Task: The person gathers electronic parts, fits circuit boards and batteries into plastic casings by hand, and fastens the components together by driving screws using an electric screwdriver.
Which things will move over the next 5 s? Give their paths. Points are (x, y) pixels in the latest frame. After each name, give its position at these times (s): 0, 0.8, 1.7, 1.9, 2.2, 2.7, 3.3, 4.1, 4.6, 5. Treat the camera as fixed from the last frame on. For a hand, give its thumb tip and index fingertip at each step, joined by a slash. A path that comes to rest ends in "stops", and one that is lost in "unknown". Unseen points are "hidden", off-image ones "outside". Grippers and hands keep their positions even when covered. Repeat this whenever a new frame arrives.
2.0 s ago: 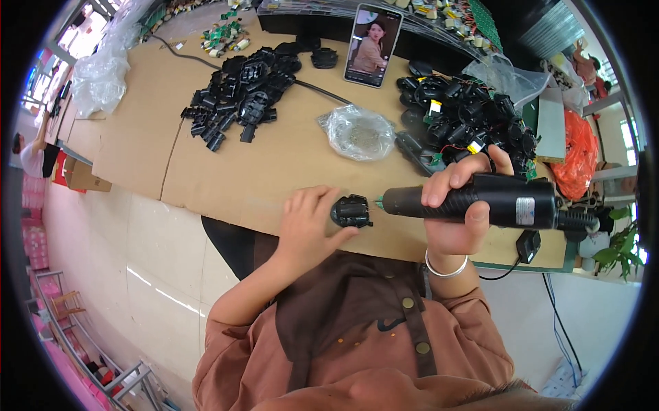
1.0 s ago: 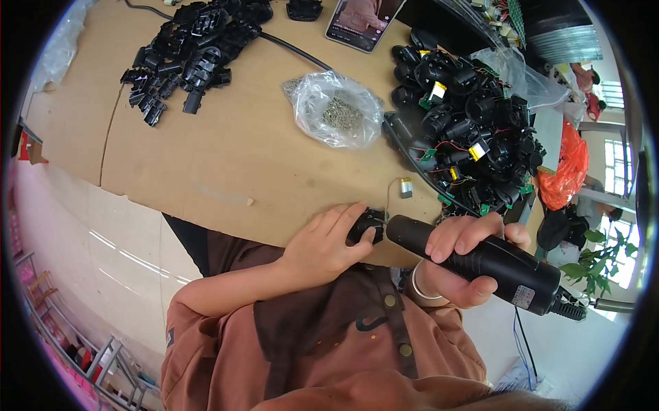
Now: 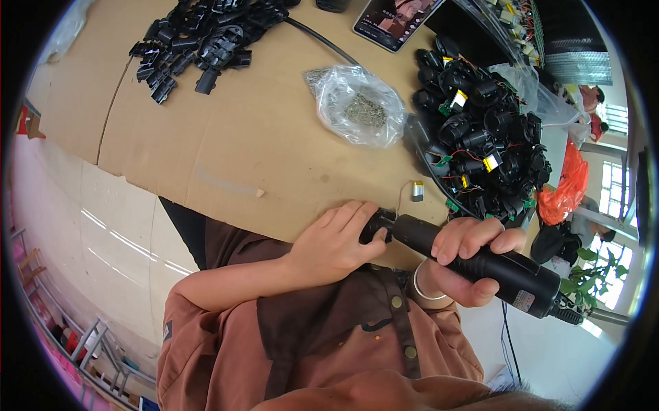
black electric screwdriver: (482, 262) (477, 258) (498, 271) (500, 269) (504, 266) (503, 303) (498, 305) (470, 302) (467, 298) (466, 297)
black casing assembly with wired battery: (375, 226) (373, 226) (383, 237) (383, 237) (383, 237) (383, 237) (383, 237) (373, 225) stops
left hand: (372, 241)/(372, 238) (370, 241)/(378, 234) (350, 106)/(351, 100) (353, 102)/(353, 98) (371, 120)/(370, 113) (388, 243)/(388, 238) (382, 245)/(382, 238) (364, 245)/(379, 220) (372, 245)/(378, 223) (366, 246)/(379, 222)
right hand: (490, 302)/(499, 243) (480, 292)/(488, 236) (512, 287)/(528, 240) (510, 279)/(525, 239) (517, 275)/(530, 235) (519, 332)/(541, 283) (519, 336)/(541, 281) (472, 329)/(499, 271) stops

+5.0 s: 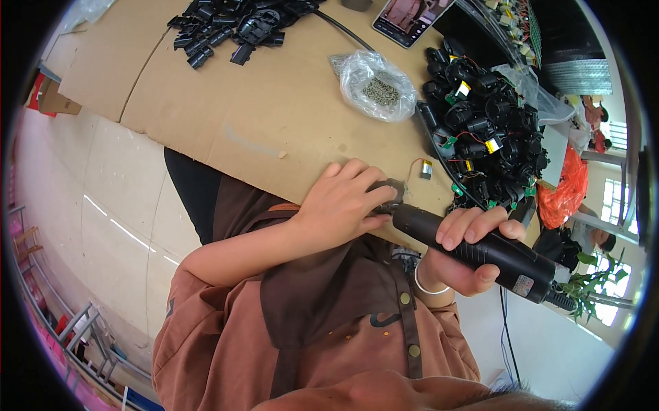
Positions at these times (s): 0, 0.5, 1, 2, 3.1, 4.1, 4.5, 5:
black electric screwdriver: (478, 250) (478, 250) (476, 250) (488, 258) (477, 243) (467, 255) (515, 268) (511, 263)
black casing assembly with wired battery: (385, 196) (386, 196) (385, 196) (388, 197) (387, 195) (387, 197) (391, 200) (576, 117)
left hand: (376, 221)/(390, 196) (377, 221)/(389, 197) (377, 222)/(390, 196) (379, 220)/(383, 211) (377, 221)/(391, 198) (378, 218)/(389, 197) (383, 222)/(382, 196) (564, 138)/(574, 103)
right hand: (491, 284)/(510, 223) (492, 284)/(509, 223) (492, 283)/(508, 223) (510, 300)/(528, 238) (480, 274)/(499, 204) (464, 269)/(475, 222) (519, 283)/(530, 237) (493, 268)/(506, 227)

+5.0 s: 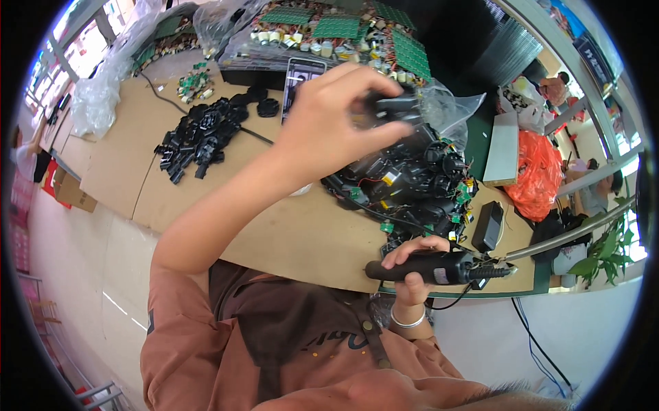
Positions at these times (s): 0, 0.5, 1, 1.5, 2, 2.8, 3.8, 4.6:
black electric screwdriver: (427, 269) (427, 250) (432, 240) (442, 230) stops
black casing assembly with wired battery: (391, 109) (445, 150) hidden hidden hidden hidden hidden hidden
round black plastic casing: hidden hidden (217, 128) (280, 234) (274, 235) (274, 235) (274, 235) (283, 242)
small circuit board with wired battery: hidden hidden hidden hidden hidden (198, 80) (324, 246) (296, 242)
left hand: (401, 133)/(394, 98) (451, 161)/(445, 136) (227, 131)/(225, 123) (287, 251)/(287, 240) (191, 88)/(189, 81) (214, 95)/(209, 91) (319, 259)/(321, 239) (295, 263)/(285, 228)
right hand: (411, 280)/(426, 240) (426, 263)/(436, 219) (417, 246)/(436, 224) (322, 261)/(325, 236) (309, 249)/(311, 224) (308, 246)/(310, 226) (327, 260)/(327, 232) (303, 247)/(303, 235)

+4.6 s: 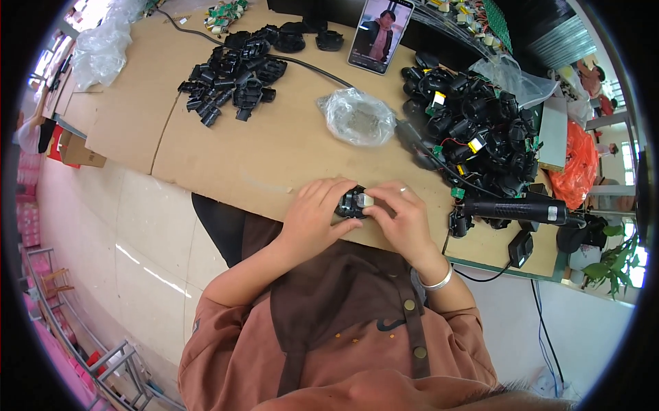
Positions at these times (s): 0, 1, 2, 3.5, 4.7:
black plastic cover piece: (244, 111) (244, 111) (244, 111) (243, 119) (346, 202)
left hand: (358, 224)/(352, 184) (357, 223)/(351, 186) (342, 146)/(344, 139) (249, 127)/(237, 117) (351, 223)/(345, 186)
right hand: (369, 207)/(373, 193) (366, 220)/(363, 203) (512, 207)/(528, 198) (367, 122)/(364, 120) (365, 210)/(359, 193)

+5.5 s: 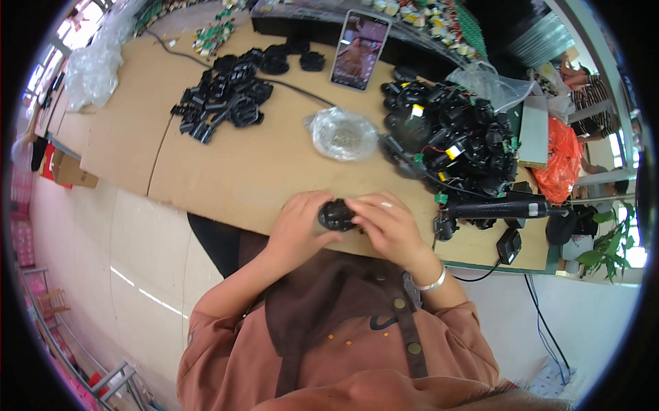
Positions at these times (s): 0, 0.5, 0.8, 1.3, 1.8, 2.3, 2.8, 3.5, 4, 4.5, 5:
black electric screwdriver: (498, 209) (506, 202) (511, 210) (514, 209) (528, 243) (527, 256) (507, 255) (424, 210) (387, 183) (376, 184) (368, 188)
left hand: (337, 231)/(331, 197) (338, 136)/(338, 131) (337, 138)/(337, 133) (338, 128)/(339, 125) (360, 183)/(359, 182) (363, 212)/(362, 205) (369, 202)/(376, 204) (345, 234)/(332, 195) (345, 237)/(338, 215) stops
right hand: (370, 217)/(367, 206) (490, 212)/(506, 203) (489, 207)/(507, 194) (477, 212)/(496, 167) (493, 233)/(522, 192) (493, 258)/(512, 207) (512, 267)/(534, 210) (432, 230)/(459, 159) (409, 226)/(434, 158) (409, 212)/(426, 148) (400, 218)/(419, 172)

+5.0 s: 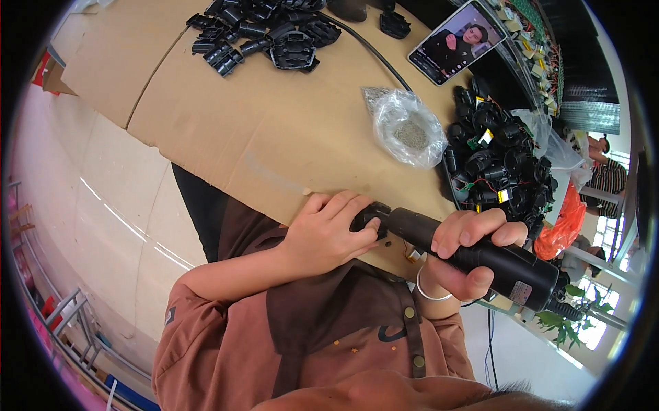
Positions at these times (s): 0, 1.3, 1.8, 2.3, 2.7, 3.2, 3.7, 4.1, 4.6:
black electric screwdriver: (476, 255) (506, 275) (502, 271) (505, 266) (513, 309) (506, 315) (476, 302) (464, 288) (456, 291)
round black plastic casing: (371, 221) (375, 230) (388, 244) (388, 244) (388, 244) (379, 233) (372, 224) stops
left hand: (370, 244)/(372, 225) (373, 241)/(375, 220) (404, 132)/(401, 127) (414, 127)/(415, 118) (421, 212)/(419, 213) (407, 211)/(414, 223) (367, 240)/(380, 206) (363, 236)/(378, 211) (362, 238)/(379, 211)
right hand: (484, 292)/(503, 236) (524, 294)/(549, 246) (517, 276)/(534, 243) (519, 268)/(533, 236) (529, 336)/(554, 297) (522, 347)/(558, 302) (479, 322)/(515, 264) (465, 314)/(503, 251) (445, 319)/(476, 257)

